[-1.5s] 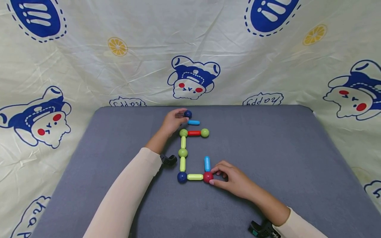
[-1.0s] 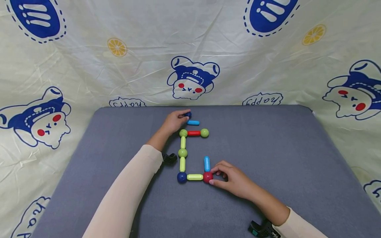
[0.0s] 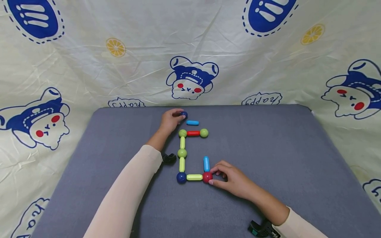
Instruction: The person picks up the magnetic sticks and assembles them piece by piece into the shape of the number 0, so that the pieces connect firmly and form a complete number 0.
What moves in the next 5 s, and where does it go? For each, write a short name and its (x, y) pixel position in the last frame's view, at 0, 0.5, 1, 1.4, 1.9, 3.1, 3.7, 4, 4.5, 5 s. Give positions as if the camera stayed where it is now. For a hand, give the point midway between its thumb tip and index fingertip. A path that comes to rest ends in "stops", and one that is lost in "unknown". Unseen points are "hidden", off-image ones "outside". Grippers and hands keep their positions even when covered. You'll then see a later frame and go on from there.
dark blue magnetic ball: (184, 115) (182, 117) (185, 120) (191, 125) (196, 134) (204, 152) stops
left hand: (191, 114) (189, 116) (192, 119) (198, 124) (204, 134) (212, 150) (213, 151) (213, 151) (209, 144) (197, 140)

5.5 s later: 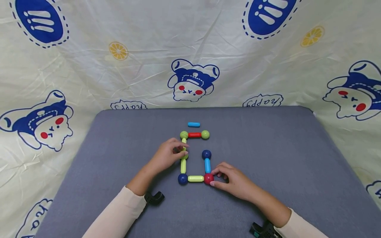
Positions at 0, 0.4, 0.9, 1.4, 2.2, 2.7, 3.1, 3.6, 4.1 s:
right hand: (216, 178) (216, 178) (218, 171) (217, 151) (210, 127) (205, 123) (203, 124) (202, 125) (206, 120)

